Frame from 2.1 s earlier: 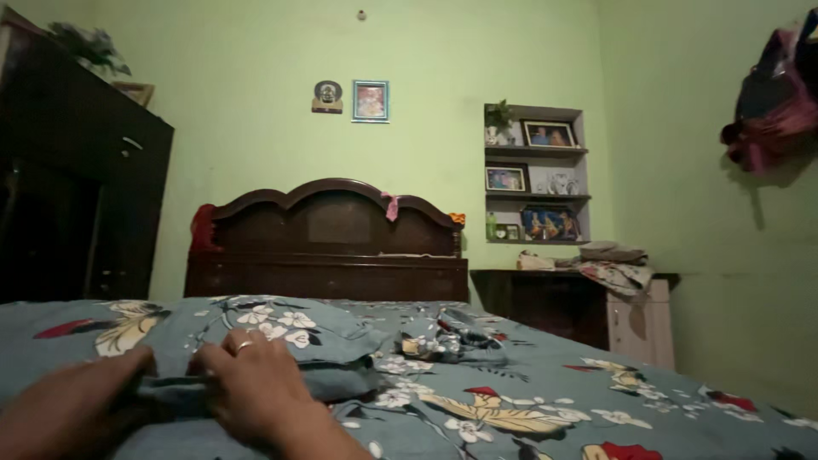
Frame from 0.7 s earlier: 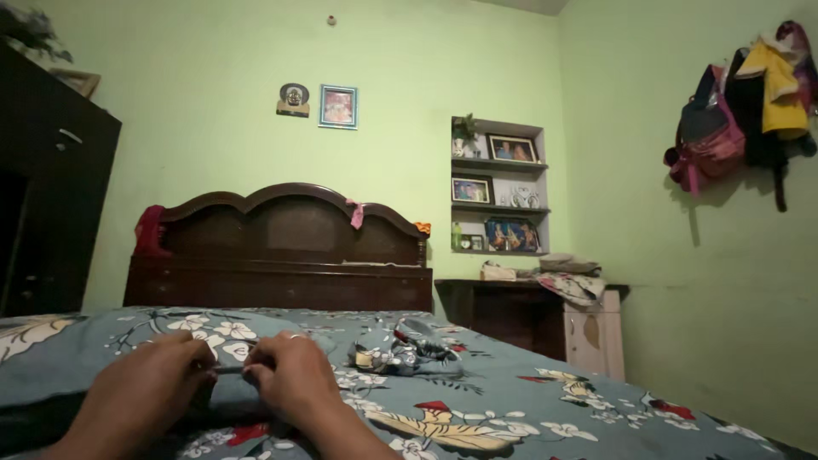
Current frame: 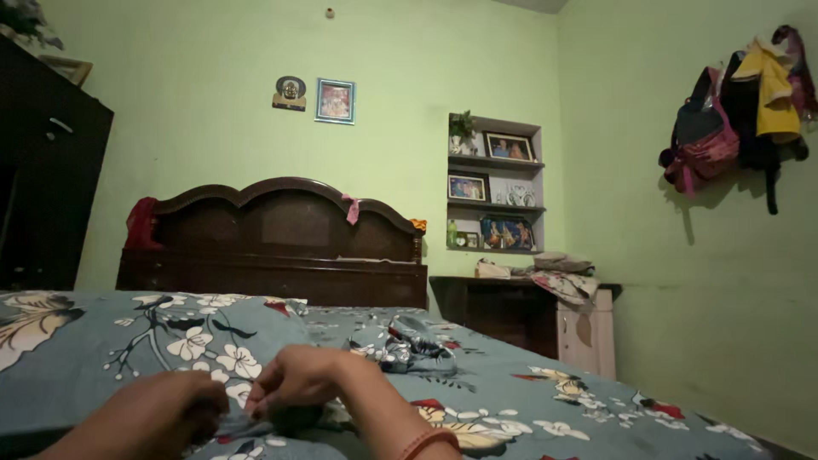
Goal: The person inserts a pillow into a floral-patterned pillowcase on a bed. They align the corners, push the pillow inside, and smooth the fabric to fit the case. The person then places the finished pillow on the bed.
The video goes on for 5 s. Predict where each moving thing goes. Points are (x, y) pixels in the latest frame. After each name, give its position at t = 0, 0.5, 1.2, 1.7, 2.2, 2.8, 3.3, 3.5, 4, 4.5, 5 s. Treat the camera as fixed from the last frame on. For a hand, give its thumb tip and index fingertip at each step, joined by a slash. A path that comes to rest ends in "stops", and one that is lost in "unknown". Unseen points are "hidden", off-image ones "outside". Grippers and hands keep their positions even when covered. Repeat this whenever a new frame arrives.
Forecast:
pillow in blue floral pillowcase: (83, 360) (107, 365) (102, 390) (102, 391) (154, 380) (128, 386) (120, 387) stops
left hand: (206, 427)/(212, 425) (207, 414)/(213, 406) (239, 369)/(238, 344) (235, 336)/(229, 330) (259, 340)/(227, 343) (271, 343)/(263, 344) (273, 353)/(268, 338) (273, 361)/(269, 344) (279, 360)/(272, 342) (83, 359)/(88, 351) outside
right hand: (262, 412)/(251, 410) (209, 335)/(208, 329) (251, 376)/(258, 348) (282, 344)/(289, 335) (191, 347)/(188, 338) (288, 347)/(282, 344) (293, 350)/(303, 341) (294, 352)/(307, 340) (293, 349)/(308, 339) (129, 357)/(142, 339) outside/(7, 352)

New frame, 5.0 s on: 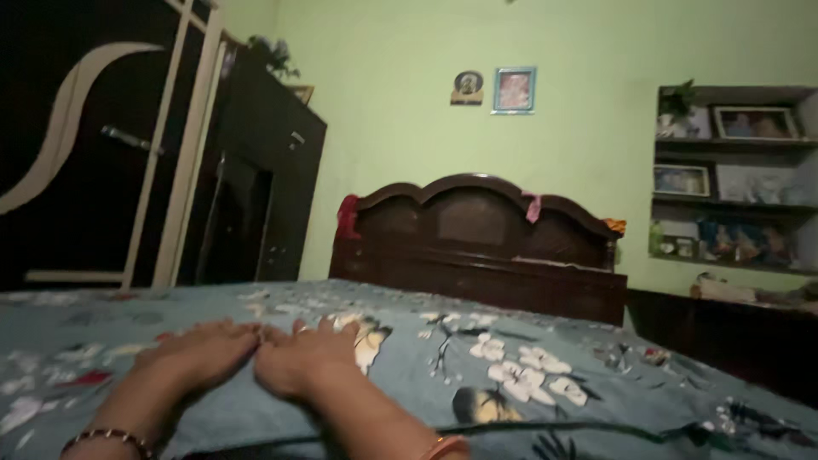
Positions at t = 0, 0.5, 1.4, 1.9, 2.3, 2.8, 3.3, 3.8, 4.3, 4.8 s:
pillow in blue floral pillowcase: (351, 371) (351, 371) (351, 371) (351, 371) (332, 360) (331, 355) (330, 355) (329, 356) (336, 360) (337, 285)
left hand: (251, 337)/(255, 332) (212, 329)/(201, 328) (303, 362)/(313, 347) (358, 413)/(362, 355) (382, 422)/(387, 373) (396, 417)/(396, 410) (398, 435)/(393, 417) (347, 439)/(370, 348) (343, 408)/(375, 350) (331, 305)/(377, 261)
right hand: (267, 344)/(269, 324) (224, 364)/(239, 331) (310, 419)/(313, 365) (381, 448)/(372, 384) (416, 418)/(416, 397) (421, 420)/(424, 411) outside/(406, 415) (395, 443)/(377, 340) (394, 400)/(394, 364) (409, 295)/(400, 269)

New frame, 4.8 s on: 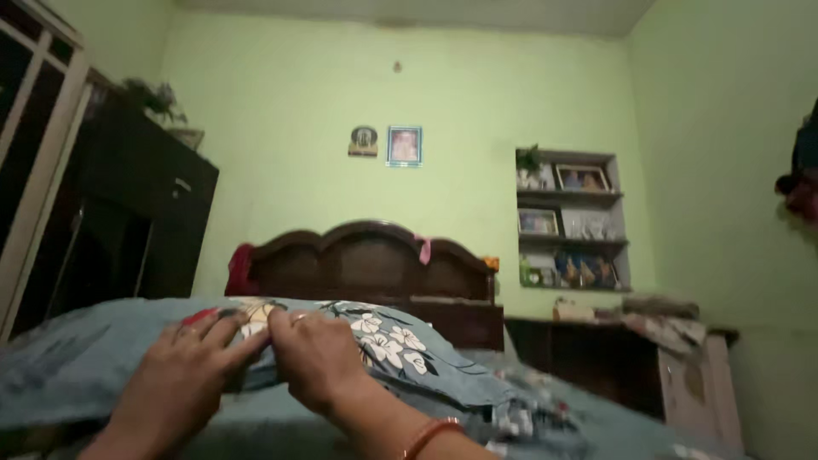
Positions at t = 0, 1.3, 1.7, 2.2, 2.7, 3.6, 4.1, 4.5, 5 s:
pillow in blue floral pillowcase: (230, 351) (257, 384) (261, 389) (264, 379) (252, 393) (265, 380) (256, 404) (274, 396) (251, 403)
left hand: (216, 375)/(265, 326) (276, 417)/(275, 397) (334, 431)/(332, 403) (345, 412)/(341, 411) (340, 422)/(344, 423) (298, 432)/(312, 373) (280, 416)/(295, 393) (288, 407)/(305, 387) (273, 420)/(289, 407)
right hand: (292, 357)/(283, 333) (300, 430)/(291, 392) (354, 420)/(348, 394) (387, 403)/(378, 397) (376, 422)/(376, 423) (326, 424)/(324, 367) (325, 419)/(324, 392) (338, 414)/(338, 396) (324, 423)/(316, 417)

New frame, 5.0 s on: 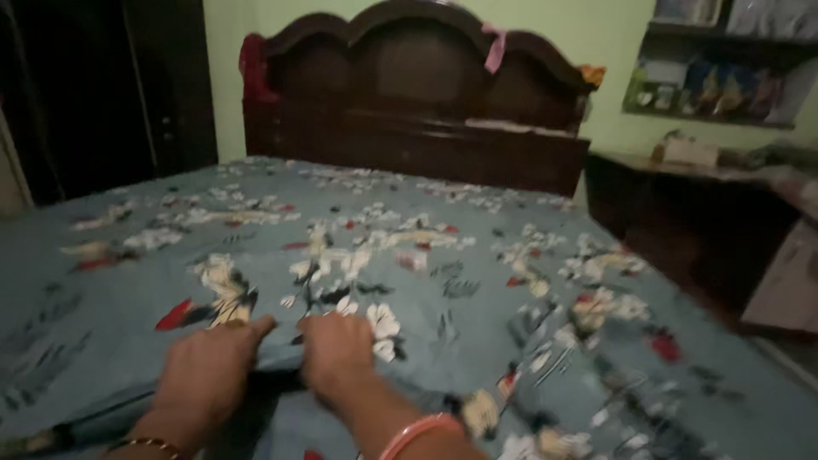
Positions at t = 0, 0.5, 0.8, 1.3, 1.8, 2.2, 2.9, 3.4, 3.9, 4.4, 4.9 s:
pillow in blue floral pillowcase: (211, 326) (25, 87) hidden hidden hidden hidden outside outside outside (519, 11) (433, 96)
left hand: (240, 354)/(267, 326) (22, 111)/(140, 23) unknown
right hand: (315, 351)/(305, 341) (284, 169)/(274, 143) unknown

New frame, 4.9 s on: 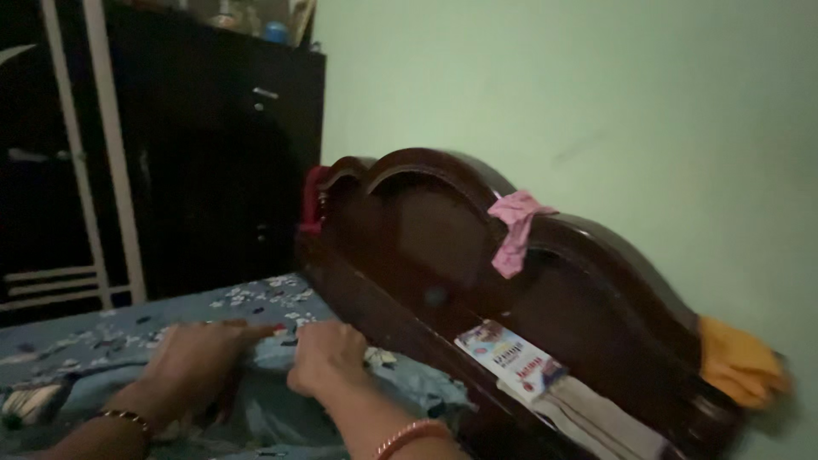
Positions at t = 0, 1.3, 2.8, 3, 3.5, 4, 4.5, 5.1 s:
pillow in blue floral pillowcase: (243, 383) (272, 423) (296, 322) (301, 324) (305, 340) (304, 346) stops
left hand: (233, 368)/(272, 329) outside (275, 341)/(263, 320) (286, 365)/(274, 349) (286, 395)/(290, 371) (269, 396)/(272, 371) (272, 399)/(273, 389) (301, 443)/(289, 423)
right hand: (296, 378)/(307, 355) outside/(249, 457) (297, 337)/(302, 324) (300, 358)/(300, 339) (306, 393)/(302, 367) (310, 391)/(303, 372) (314, 384)/(313, 376) (313, 437)/(315, 417)

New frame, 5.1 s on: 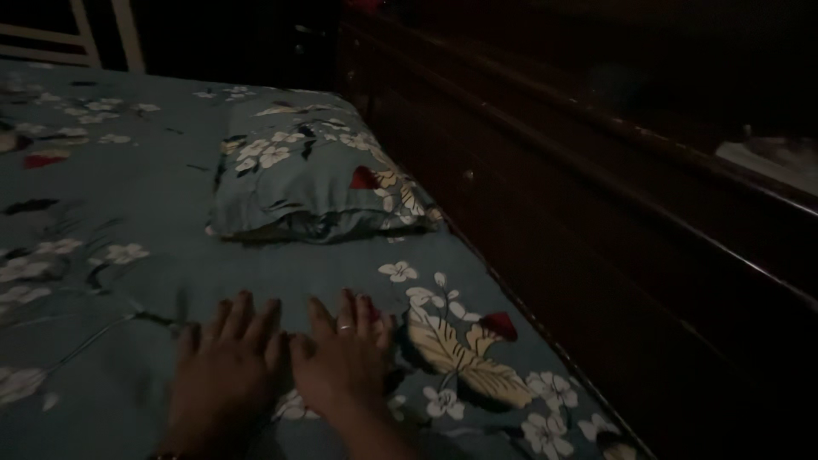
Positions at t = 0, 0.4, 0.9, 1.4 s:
left hand: (280, 337)/(267, 300) (254, 413)/(240, 356) outside unknown
right hand: (300, 332)/(315, 298) (277, 429)/(296, 372) outside unknown

